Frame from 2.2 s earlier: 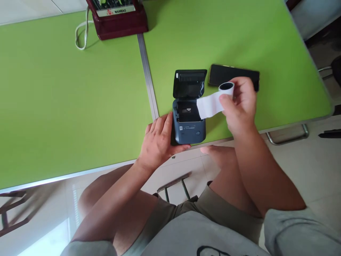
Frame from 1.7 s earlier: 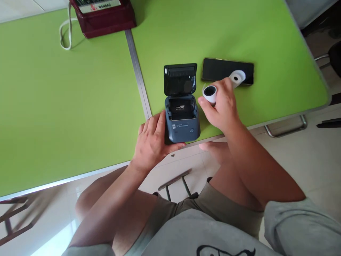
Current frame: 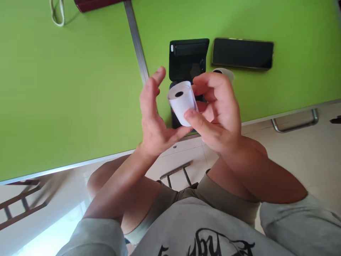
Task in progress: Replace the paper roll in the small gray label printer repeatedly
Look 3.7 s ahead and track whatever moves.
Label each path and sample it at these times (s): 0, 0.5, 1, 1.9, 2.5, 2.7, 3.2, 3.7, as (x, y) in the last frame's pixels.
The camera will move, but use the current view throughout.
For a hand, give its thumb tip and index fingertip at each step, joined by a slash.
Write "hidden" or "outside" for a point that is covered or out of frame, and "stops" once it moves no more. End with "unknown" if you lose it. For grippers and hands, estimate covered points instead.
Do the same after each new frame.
small gray label printer: (184, 96) (184, 96) (184, 96) (187, 105) (185, 113) stops
thicker white paper roll with narrow core: (183, 103) (176, 109) (177, 107) (211, 82) (194, 91) (190, 96) (188, 98) (185, 101)
left hand: (201, 132)/(179, 79) (194, 121)/(173, 89) (196, 117)/(174, 93) (190, 138)/(180, 93) (179, 137)/(182, 114) (182, 140)/(178, 105) (177, 126)/(167, 100) (179, 126)/(168, 101)
right hand: (183, 117)/(188, 88) (191, 105)/(198, 86) (181, 123)/(180, 112) (205, 92)/(213, 67) (190, 100)/(194, 86) (188, 101)/(187, 92) (190, 106)/(187, 97) (192, 101)/(189, 105)

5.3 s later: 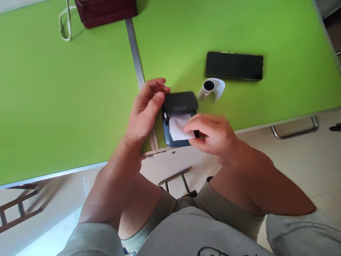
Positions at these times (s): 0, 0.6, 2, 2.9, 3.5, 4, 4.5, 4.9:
thicker white paper roll with narrow core: (180, 122) hidden hidden hidden hidden hidden (181, 113) (184, 112)
right hand: (191, 131)/(186, 137) (191, 111)/(208, 116) (189, 106)/(203, 116) (183, 101)/(206, 114) (191, 103)/(205, 115) (185, 122)/(205, 110) (191, 92)/(200, 97) (185, 112)/(179, 107)

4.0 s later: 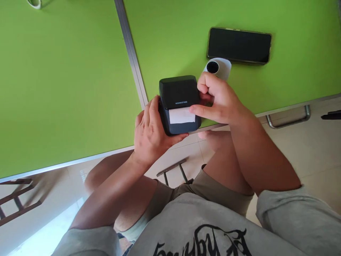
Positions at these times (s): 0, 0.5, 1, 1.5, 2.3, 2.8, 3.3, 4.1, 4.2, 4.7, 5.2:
thin white paper roll with wide black core: (213, 70) (213, 70) (213, 70) (213, 70) (213, 70) (213, 70) (207, 79) (201, 78) (204, 79) (205, 75) (179, 92)
thicker white paper roll with narrow core: hidden (181, 101) (184, 101) (278, 41) (236, 65) (235, 64) stops
right hand: (185, 111)/(206, 97) (194, 74)/(203, 81) (184, 101)/(177, 96) (281, 45)/(269, 42) (226, 75)/(237, 56) (211, 80)/(206, 63) (204, 84)/(200, 65) (201, 88)/(201, 62) (196, 88)/(199, 64) (203, 84)/(199, 70) (177, 99)/(178, 89)

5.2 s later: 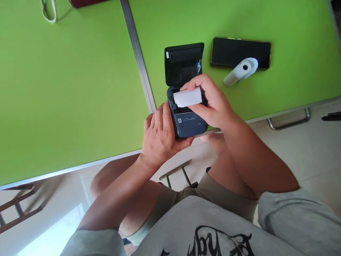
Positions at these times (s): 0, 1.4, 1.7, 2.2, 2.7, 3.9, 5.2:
thin white paper roll with wide black core: (188, 97) (188, 105) hidden hidden hidden hidden hidden
left hand: (197, 135)/(168, 103) (192, 136)/(186, 120) (192, 136)/(187, 118) (194, 136)/(181, 107) (192, 135)/(182, 108) (104, 80)/(155, 90) (189, 140)/(167, 103)

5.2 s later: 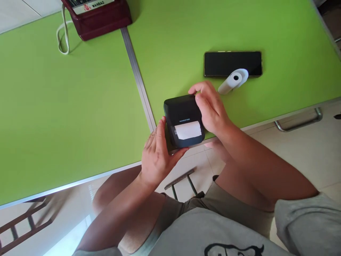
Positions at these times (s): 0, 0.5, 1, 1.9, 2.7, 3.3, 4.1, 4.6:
thin white paper roll with wide black core: hidden hidden hidden (185, 114) (185, 115) (228, 88) (204, 90) (204, 94)
left hand: (189, 149)/(163, 117) (197, 146)/(166, 115) (195, 144)/(167, 114) (195, 142)/(169, 99) (196, 148)/(171, 101) stops
right hand: (197, 94)/(189, 99) (199, 95)/(185, 94) (198, 94)/(185, 92) (188, 86)/(196, 88) (189, 112)/(176, 104) (217, 87)/(224, 88) (209, 97)/(205, 67) (243, 84)/(241, 66)

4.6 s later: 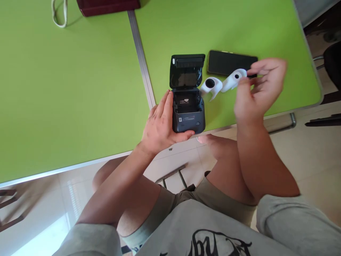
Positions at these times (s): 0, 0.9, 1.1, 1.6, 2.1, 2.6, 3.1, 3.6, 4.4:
thicker white paper roll with narrow core: (233, 80) (234, 80) (235, 81) (189, 96) (187, 107) (188, 106) (189, 106) hidden hidden
left hand: (195, 137)/(175, 90) (196, 138)/(176, 91) (197, 137)/(176, 91) (195, 137)/(175, 92) (195, 139)/(182, 97) (193, 137)/(186, 112) (194, 137)/(188, 115) (193, 136)/(187, 118) (194, 136)/(185, 110)
right hand: (240, 82)/(241, 66) (226, 85)/(235, 64) (230, 84)/(241, 59) (193, 99)/(187, 93) (196, 110)/(194, 115) (208, 94)/(205, 97) (179, 91)/(184, 77) (199, 92)/(212, 102) (187, 104)/(213, 107)

